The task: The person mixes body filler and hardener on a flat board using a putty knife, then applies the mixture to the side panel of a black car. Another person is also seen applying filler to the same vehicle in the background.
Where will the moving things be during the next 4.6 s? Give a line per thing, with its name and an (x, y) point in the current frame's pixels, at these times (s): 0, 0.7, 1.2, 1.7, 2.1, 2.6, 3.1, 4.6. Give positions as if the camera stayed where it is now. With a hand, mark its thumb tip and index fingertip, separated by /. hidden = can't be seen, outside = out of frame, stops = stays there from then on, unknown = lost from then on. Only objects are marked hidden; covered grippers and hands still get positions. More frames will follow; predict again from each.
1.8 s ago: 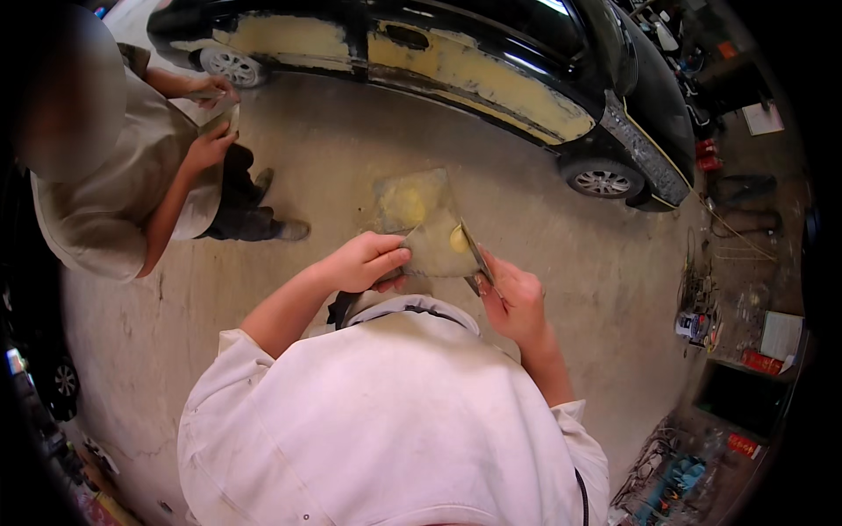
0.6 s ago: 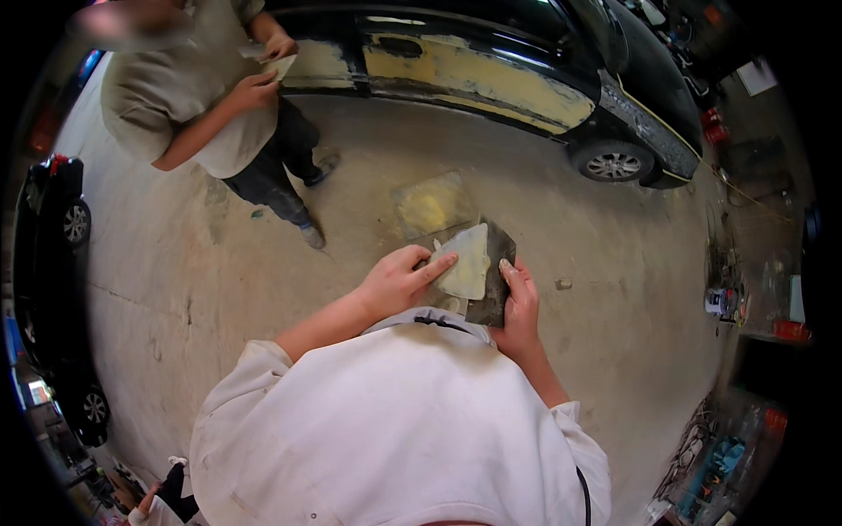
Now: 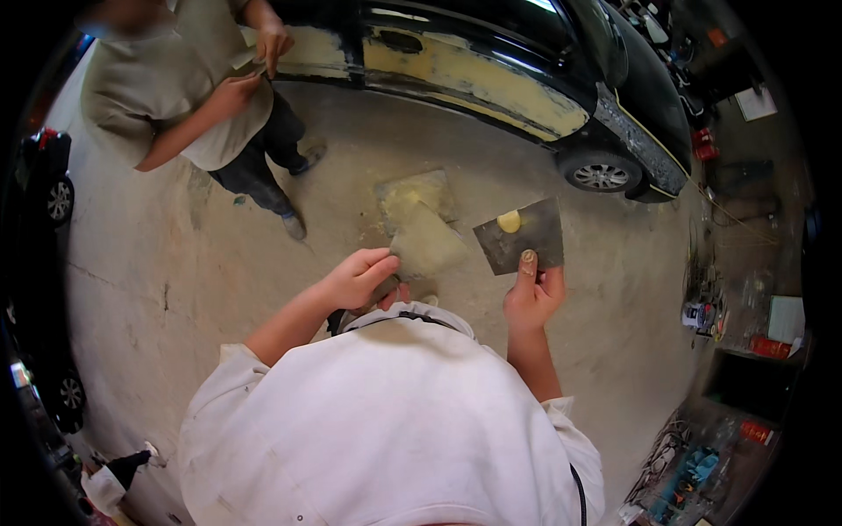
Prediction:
wide putty knife with wooden handle: (421, 247) (423, 257) (409, 205) (413, 225) (410, 241) (411, 280) (388, 280) (382, 276)
dark rectangular metal scraper: (520, 237) (467, 262) (454, 267) (457, 263) (511, 247) (504, 259) (432, 242) (411, 279)
left hand: (397, 260)/(405, 277) (398, 259)/(392, 281) (388, 223)/(407, 236) (396, 246)/(411, 251) (385, 251)/(396, 270) (385, 279)/(393, 304) (361, 273)/(372, 302) (355, 273)/(356, 295)
right hand: (526, 255)/(534, 238) (476, 286)/(471, 255) (474, 257)/(463, 246) (479, 258)/(471, 242) (526, 262)/(528, 250) (518, 280)/(521, 265) (404, 272)/(418, 246) (425, 315)/(420, 286)

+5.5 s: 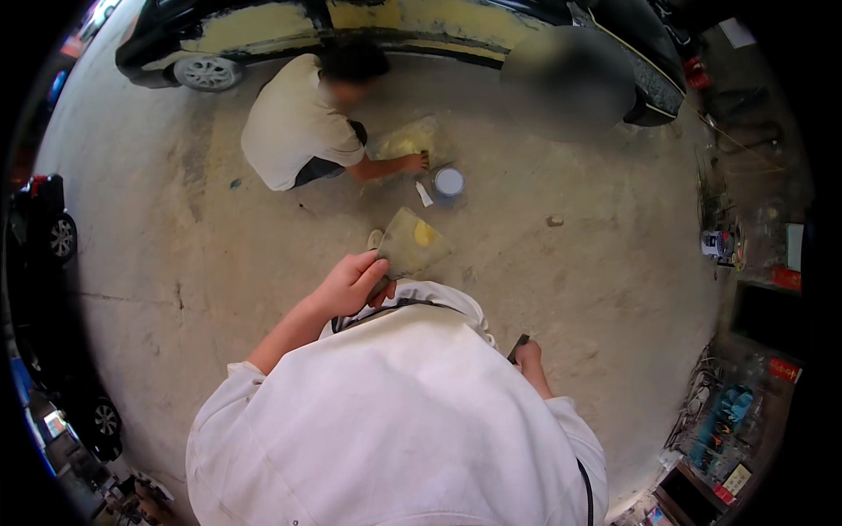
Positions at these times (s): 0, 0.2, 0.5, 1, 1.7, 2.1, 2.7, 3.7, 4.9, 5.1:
wide putty knife with wooden handle: (405, 246) (416, 264) (429, 295) (427, 304) (438, 301) (427, 293) (420, 294) (427, 288) (416, 296) (416, 296)
dark rectangular metal scraper: (518, 348) (518, 357) (518, 326) (516, 348) (513, 339) (511, 337) stops
left hand: (382, 261)/(391, 276) (395, 282)/(403, 293) (411, 313)/(419, 321) (412, 323)/(421, 330) (424, 321)/(432, 325) (412, 316)/(422, 320) (405, 318)/(415, 322) (411, 311)/(421, 315) (403, 318)/(413, 322) (402, 320)/(413, 322)
right hand: (519, 341)/(521, 340) (517, 355)/(520, 355) (522, 325)/(526, 319) (519, 346)/(522, 341) (515, 337)/(518, 332) (512, 336)/(514, 331) stops

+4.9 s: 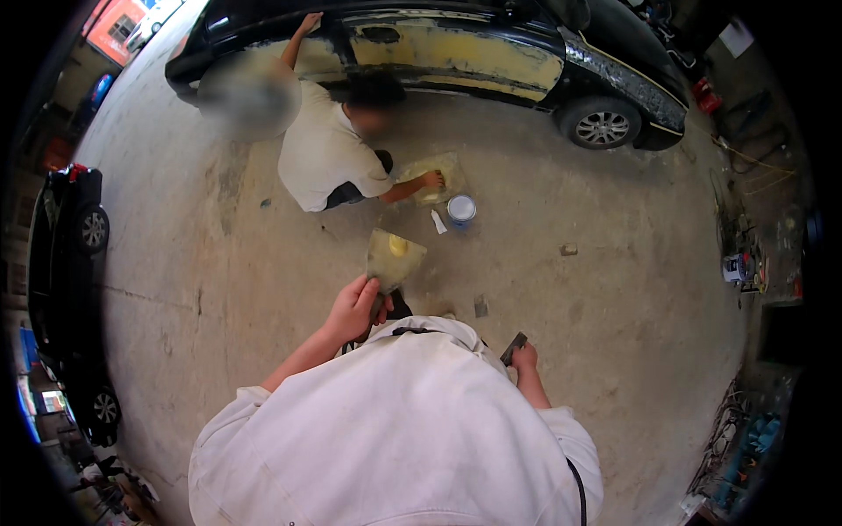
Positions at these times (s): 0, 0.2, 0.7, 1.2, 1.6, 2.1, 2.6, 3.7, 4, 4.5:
wide putty knife with wooden handle: (391, 262) (390, 262) (394, 259) (391, 260) (390, 261) (392, 259) (393, 258) (372, 230) (365, 211) (383, 155)
dark rectangular metal scraper: (513, 348) (515, 350) (515, 350) (515, 350) (515, 347) (514, 350) (515, 349) (518, 356) (520, 362) (528, 373)

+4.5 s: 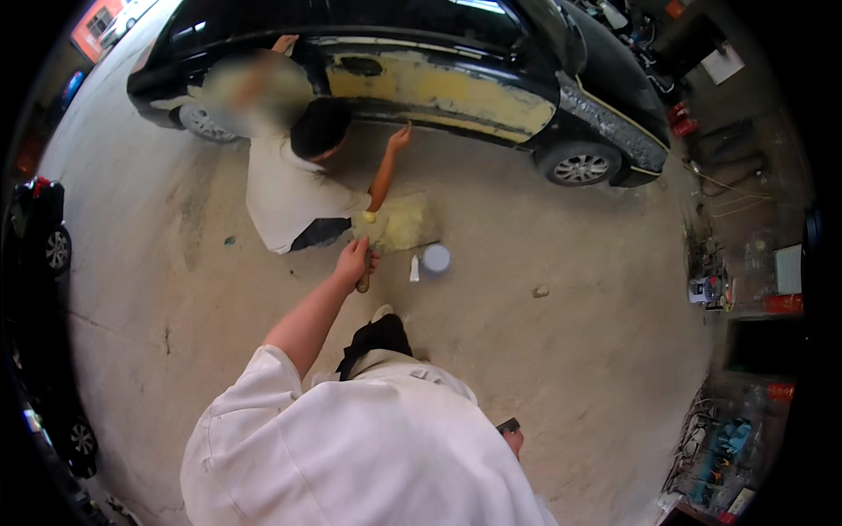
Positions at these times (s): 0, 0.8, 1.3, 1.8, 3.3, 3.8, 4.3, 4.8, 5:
wide putty knife with wooden handle: (368, 231) (363, 199) (365, 195) (363, 209) (355, 210) (355, 209) (352, 211) (349, 218) (348, 220)
dark rectangular metal scraper: (508, 426) (494, 425) (502, 434) (506, 443) (496, 437) stops
left hand: (367, 238)/(372, 248) (360, 207)/(363, 217) (364, 204)/(368, 213) (365, 216)/(367, 224) (357, 220)/(360, 226) (359, 221)/(361, 225) (357, 222)/(359, 226) stops
right hand: (504, 430)/(512, 424) (492, 427)/(500, 419) (499, 440)/(506, 432) (499, 447)/(506, 441) (489, 442)/(498, 436) stops

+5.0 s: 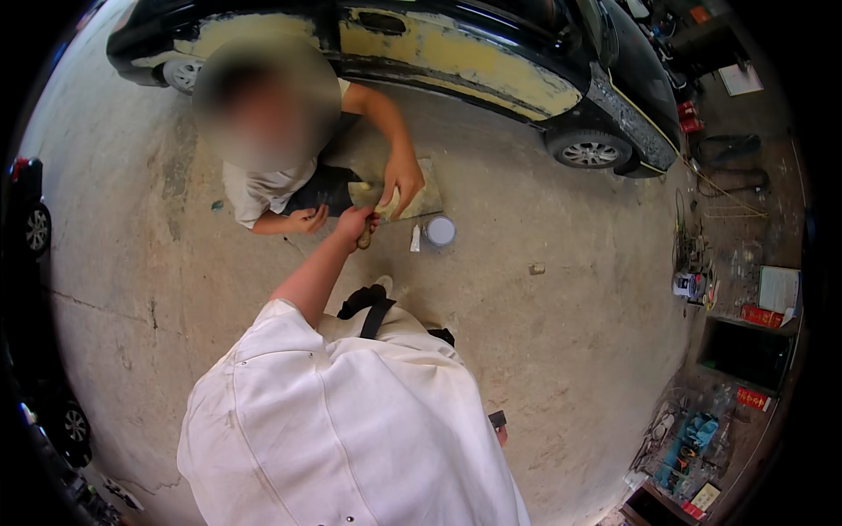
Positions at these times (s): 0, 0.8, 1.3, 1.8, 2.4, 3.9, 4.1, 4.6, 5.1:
wide putty knife with wooden handle: (364, 199) (375, 180) hidden hidden hidden hidden hidden hidden hidden
dark rectangular metal scraper: (497, 419) (497, 420) (492, 420) (489, 418) (491, 410) (468, 211) (460, 194) stops
round pale blue can lid: (441, 230) (441, 230) (441, 230) (441, 230) (441, 230) (445, 226) (441, 226) (441, 229) (426, 215)
left hand: (372, 206)/(374, 208) (375, 197)/(387, 203) (360, 263)/(359, 270) (338, 274)/(335, 282) (334, 275)/(332, 282) (445, 252)/(449, 225) (445, 251)/(453, 225) (447, 253)/(455, 226) (420, 238)/(416, 215)
right hand: (490, 424)/(497, 419) (492, 424)/(497, 421) (487, 424)/(493, 420) (484, 421)/(490, 418) (486, 412)/(492, 408) (471, 209)/(473, 199) (462, 194)/(463, 186) stops

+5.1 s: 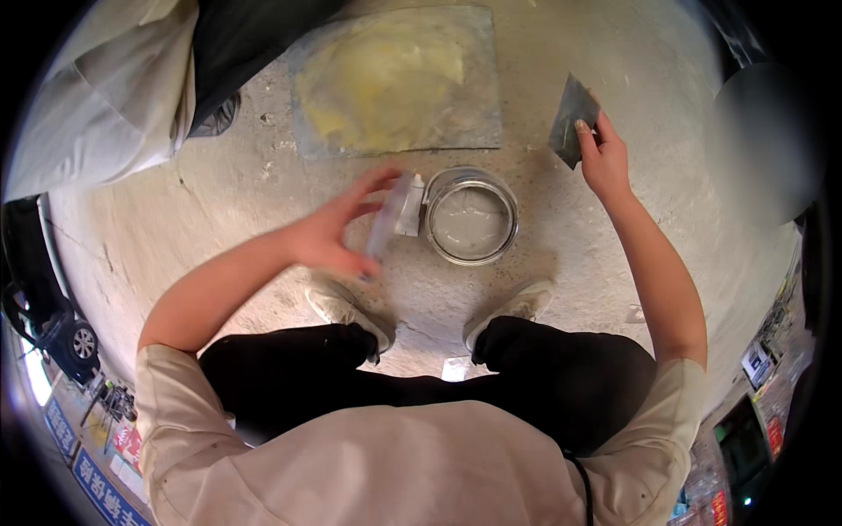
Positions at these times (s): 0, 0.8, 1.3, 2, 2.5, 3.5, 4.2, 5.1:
dark rectangular metal scraper: (574, 121) (525, 238) (483, 220) (474, 212) (475, 224) (487, 82) (651, 235) (628, 223)
round pale blue can lid: (385, 221) (335, 221) (332, 211) stops
left hand: (377, 272)/(394, 165) (320, 197)/(329, 202) (317, 186)/(313, 175) (341, 189)/(340, 179) (331, 186)/(333, 177) (394, 201)/(417, 189) (597, 185)/(593, 202) (618, 213)/(607, 225)
right hand: (582, 126)/(586, 99) (556, 250)/(534, 222) (510, 244)/(490, 219) (502, 241)/(487, 218) (523, 239)/(492, 227) (538, 161)/(511, 116) (635, 328)/(661, 318) (557, 359)/(555, 360)

